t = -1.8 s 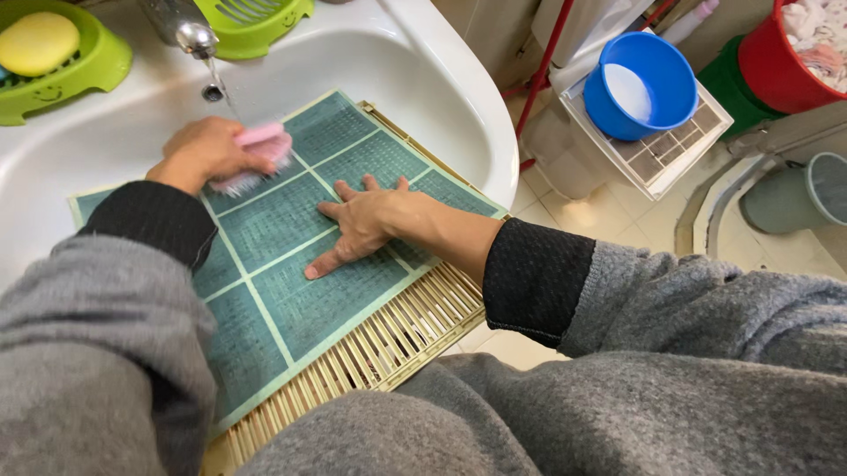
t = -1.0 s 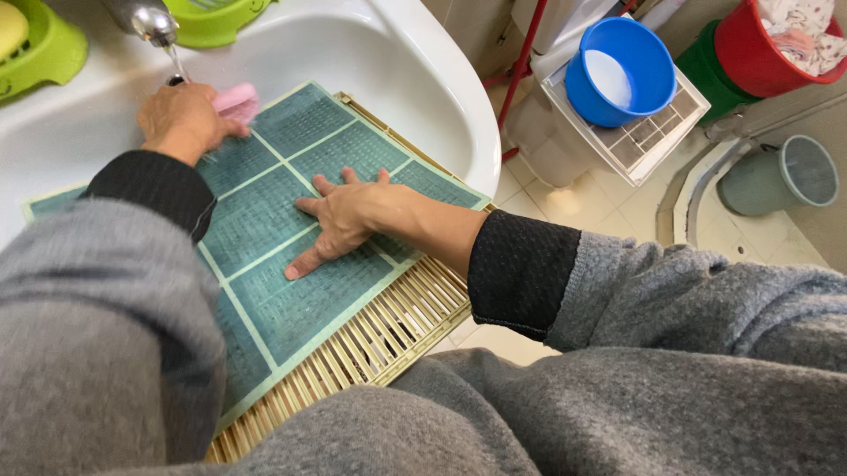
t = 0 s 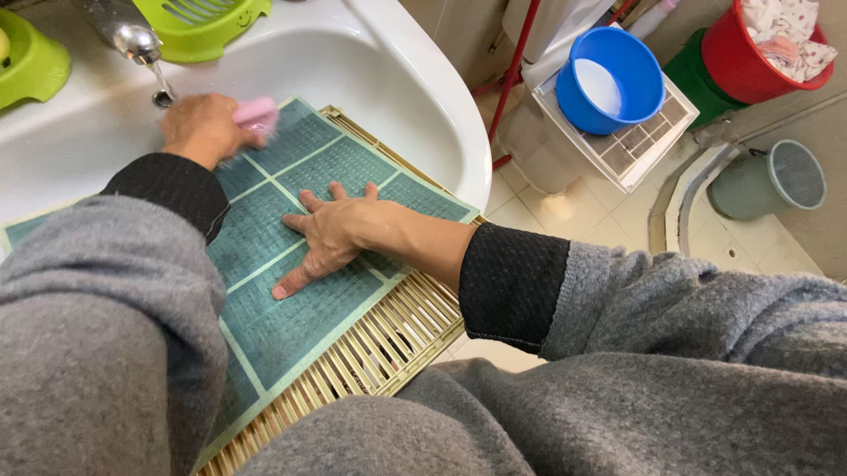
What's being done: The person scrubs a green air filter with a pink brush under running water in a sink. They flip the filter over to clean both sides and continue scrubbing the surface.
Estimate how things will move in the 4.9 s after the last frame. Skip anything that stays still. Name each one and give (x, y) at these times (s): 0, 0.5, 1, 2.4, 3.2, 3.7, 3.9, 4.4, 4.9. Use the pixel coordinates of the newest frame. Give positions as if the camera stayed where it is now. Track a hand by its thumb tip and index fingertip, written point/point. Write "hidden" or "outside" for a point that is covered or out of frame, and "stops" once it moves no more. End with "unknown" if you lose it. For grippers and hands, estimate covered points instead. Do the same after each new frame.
pink scrub brush: (247, 123) (242, 113) (248, 114) (152, 188) (168, 172) (153, 163) (209, 167) (238, 145) (228, 131)
green mesh air filter: (254, 238) (253, 242) (251, 244) (224, 274) (226, 267) stops
left hand: (262, 148)/(231, 123) (262, 133)/(238, 112) (265, 141)/(235, 113) (173, 209)/(139, 189) (193, 193)/(156, 173) (178, 182)/(141, 158) (220, 190)/(188, 167) (249, 167)/(221, 141) (241, 158)/(210, 133)
right hand: (278, 301)/(284, 219) (279, 304)/(282, 220) (281, 308)/(280, 227) (273, 321)/(278, 239) (271, 321)/(278, 238) (270, 321)/(277, 237) (272, 322)/(277, 239) (272, 321)/(276, 239) (277, 329)/(271, 242)

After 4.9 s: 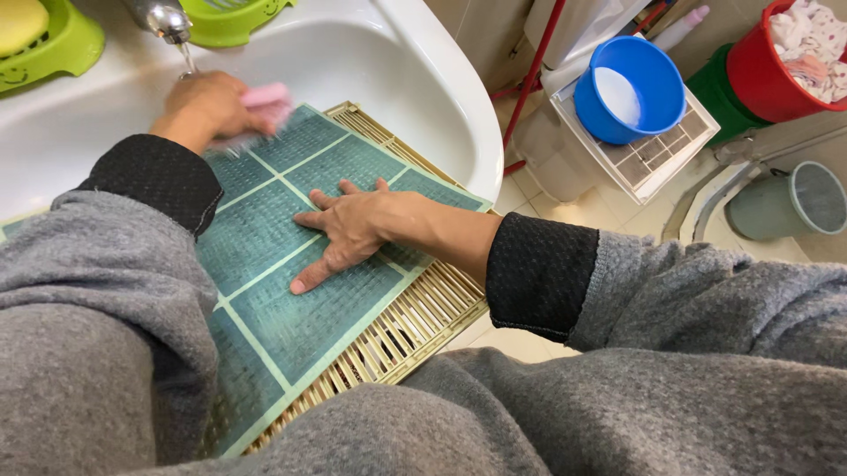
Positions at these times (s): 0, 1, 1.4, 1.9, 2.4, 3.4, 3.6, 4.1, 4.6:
pink scrub brush: (258, 111) (248, 118) (261, 107) (249, 106) (207, 129) (195, 163) (164, 156) (201, 112) (199, 150)
green mesh air filter: (255, 238) (250, 243) (249, 242) (251, 243) (250, 243) (252, 238) (254, 236) (273, 229) (276, 229)
left hand: (269, 138)/(241, 112) (260, 141)/(231, 112) (272, 132)/(247, 104) (263, 134)/(235, 103) (224, 152)/(196, 129) (204, 182)/(191, 157) (180, 175)/(158, 149) (234, 106)/(211, 110) (222, 165)/(193, 146)
right hand: (299, 298)/(295, 218) (297, 301)/(291, 222) (295, 304)/(287, 222) (300, 303)/(291, 222) (300, 298)/(294, 220) (301, 295)/(298, 217) (297, 295)/(304, 216) (297, 294)/(328, 213) (299, 293)/(327, 212)

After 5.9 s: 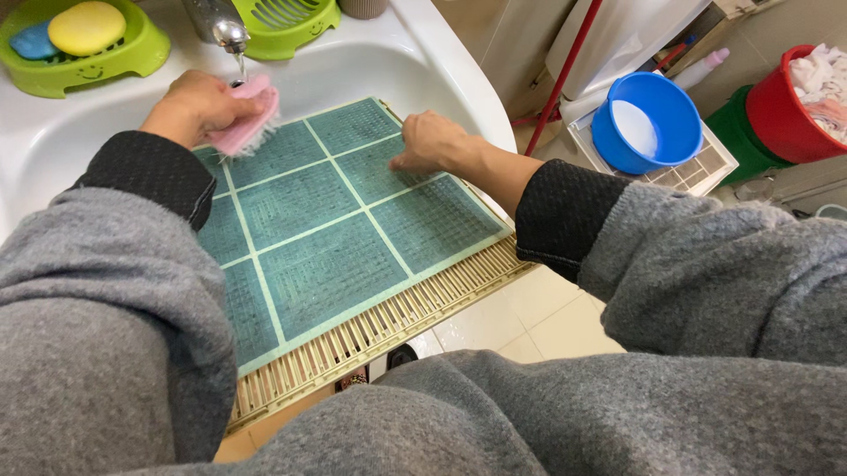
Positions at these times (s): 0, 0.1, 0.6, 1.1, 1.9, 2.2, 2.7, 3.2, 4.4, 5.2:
pink scrub brush: (246, 116) (247, 110) (169, 182) (166, 164) (239, 133) (308, 118) (316, 127) (300, 147) (179, 153) (280, 99)
green mesh air filter: (298, 208) (293, 208) (306, 207) (332, 194) (334, 206) (336, 199) (338, 198) (332, 206) stops
left hand: (259, 110)/(232, 107) (260, 105)/(236, 100) (187, 166)/(190, 189) (177, 147)/(161, 170) (262, 116)/(227, 134) (319, 131)/(290, 112) (324, 140)/(298, 124) (308, 156)/(279, 141) (202, 169)/(167, 158) (297, 83)/(265, 93)
right hand: (393, 168)/(418, 149) (402, 156)/(424, 145) (418, 143)/(435, 142) (467, 113)/(470, 129) (338, 261)/(344, 190) (338, 257)/(344, 187) (339, 257)/(344, 189) (343, 262)/(340, 195) stops

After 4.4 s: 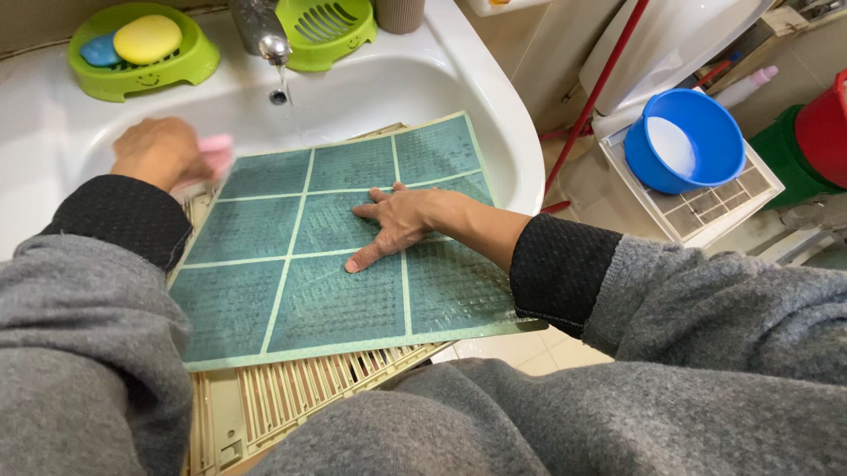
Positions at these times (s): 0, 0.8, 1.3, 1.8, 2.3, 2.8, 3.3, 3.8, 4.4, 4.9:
pink scrub brush: (205, 160) (302, 110) (289, 176) (290, 173) (287, 171) (292, 163) (254, 123) (324, 148) (287, 171) (289, 170)
left hand: (225, 175)/(194, 165) (318, 96)/(288, 104) (303, 184)/(270, 178) (299, 191)/(268, 176) (297, 184)/(270, 167) (303, 176)/(272, 159) (278, 130)/(235, 126) (341, 147)/(314, 142) (309, 177)/(282, 170) (307, 174)/(278, 163)

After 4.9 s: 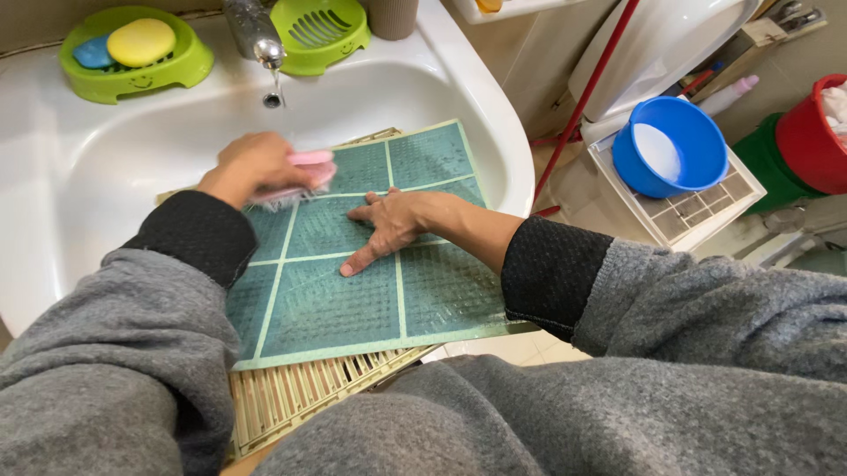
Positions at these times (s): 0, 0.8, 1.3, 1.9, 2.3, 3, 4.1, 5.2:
pink scrub brush: (296, 177) (276, 174) (311, 177) (165, 211) (167, 272) (218, 223) (193, 167) (252, 140)
green mesh air filter: (340, 223) (345, 231) (345, 225) (327, 235) (325, 235) (375, 223) (397, 257) (280, 263)
left hand: (314, 181)/(286, 171) (298, 182)/(265, 175) (332, 185)/(298, 169) (173, 167)/(180, 193) (173, 227)/(179, 244) (228, 181)/(239, 200) (200, 133)/(204, 152) (265, 122)/(262, 139)
right hand: (350, 278)/(353, 214) (355, 281)/(353, 216) (353, 280)/(354, 215) (432, 183)/(446, 169) (458, 172)/(466, 178) (546, 190)/(540, 185) (508, 294)/(517, 286) (341, 293)/(335, 216)

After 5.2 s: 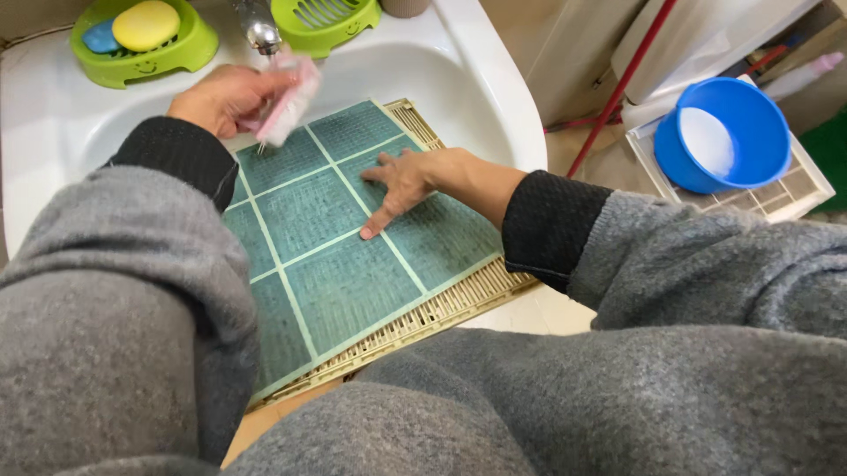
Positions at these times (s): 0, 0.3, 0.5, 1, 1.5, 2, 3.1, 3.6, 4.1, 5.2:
pink scrub brush: (285, 99) (274, 152) (265, 135) (289, 132) (286, 113) (304, 134) (325, 114) (305, 135) (286, 137) (272, 154)
green mesh air filter: (311, 214) (308, 211) (304, 211) (300, 213) (297, 217) (299, 211) (299, 213) (298, 213) (297, 216) (291, 215)
left hand: (297, 80)/(293, 99) (299, 150)/(262, 143) (290, 142)/(255, 138) (313, 142)/(284, 131) (312, 119)/(279, 109) (318, 145)/(296, 119) (339, 131)/(313, 112) (320, 143)/(300, 121) (302, 150)/(282, 125) (291, 165)/(271, 145)

